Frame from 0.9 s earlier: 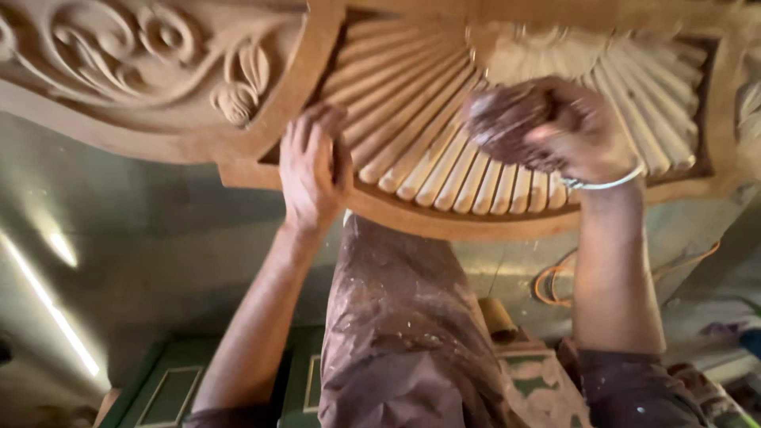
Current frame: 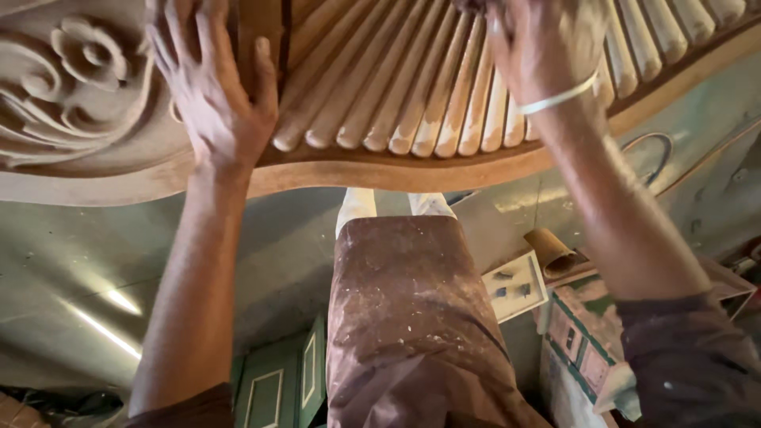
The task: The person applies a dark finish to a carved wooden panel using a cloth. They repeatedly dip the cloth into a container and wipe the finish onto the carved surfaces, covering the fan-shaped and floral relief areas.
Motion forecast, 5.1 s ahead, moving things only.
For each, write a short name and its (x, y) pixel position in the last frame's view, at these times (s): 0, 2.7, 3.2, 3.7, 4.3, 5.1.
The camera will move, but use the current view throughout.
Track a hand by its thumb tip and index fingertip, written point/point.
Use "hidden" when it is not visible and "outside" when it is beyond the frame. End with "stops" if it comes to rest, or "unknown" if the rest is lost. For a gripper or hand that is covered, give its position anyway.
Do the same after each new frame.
dark brown stained cloth: (473, 6) (366, 88) (328, 115) (337, 118) (342, 44) (466, 129)
right hand: (485, 30)/outside (384, 103)/(355, 97) (349, 122)/(328, 117) (364, 103)/(344, 96) (385, 69)/(354, 39) (486, 142)/(459, 117)

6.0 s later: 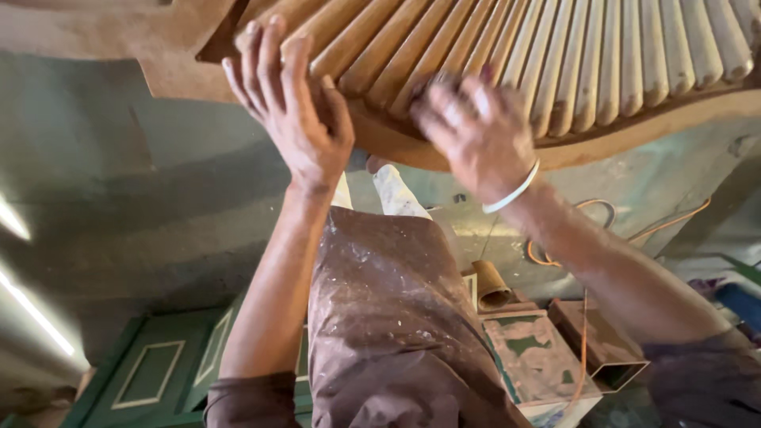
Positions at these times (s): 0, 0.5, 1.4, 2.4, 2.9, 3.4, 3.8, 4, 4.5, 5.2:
dark brown stained cloth: (435, 95) (385, 80) (437, 129) (482, 126) (456, 45) (468, 16) outside (400, 101) (390, 90) outside
left hand: (319, 71)/(297, 30) (261, 132)/(224, 100) (231, 142)/(190, 114) (264, 114)/(232, 76) (296, 43)/outside (305, 45)/outside (305, 55)/outside (307, 49)/outside (307, 45)/outside (306, 37)/outside
right hand: (448, 116)/(430, 103) (397, 96)/(378, 86) (429, 139)/(423, 111) (458, 128)/(474, 105) (456, 84)/(453, 41) (474, 2)/outside (469, 22)/outside (403, 100)/(399, 97) (410, 102)/(389, 87) (503, 10)/outside

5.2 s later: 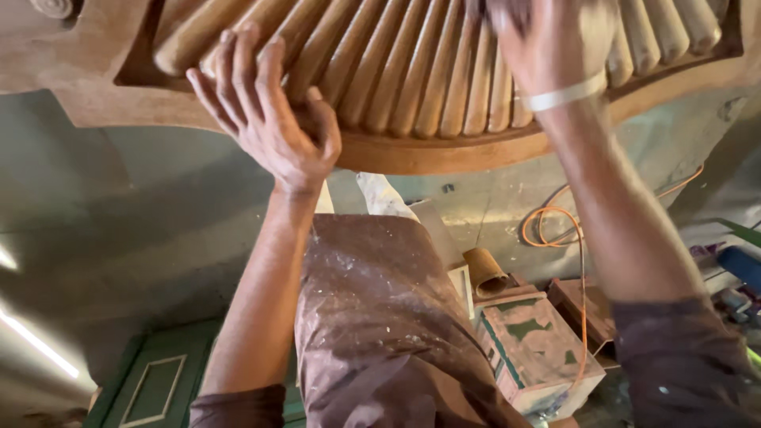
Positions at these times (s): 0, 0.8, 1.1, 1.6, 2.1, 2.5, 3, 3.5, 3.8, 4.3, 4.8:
dark brown stained cloth: (493, 12) outside outside (490, 23) (467, 55) (433, 116) (434, 117) (397, 91) (513, 136) (409, 131) (597, 120)
left hand: (306, 82)/(271, 34) (307, 73)/(278, 25) (306, 73)/(278, 26) (305, 73)/(278, 27) (304, 71)/(275, 24) (300, 72)/(271, 23) (303, 69)/(273, 21) (302, 71)/(275, 21) (308, 74)/(281, 25) (292, 91)/(259, 26) (317, 110)/(284, 53)

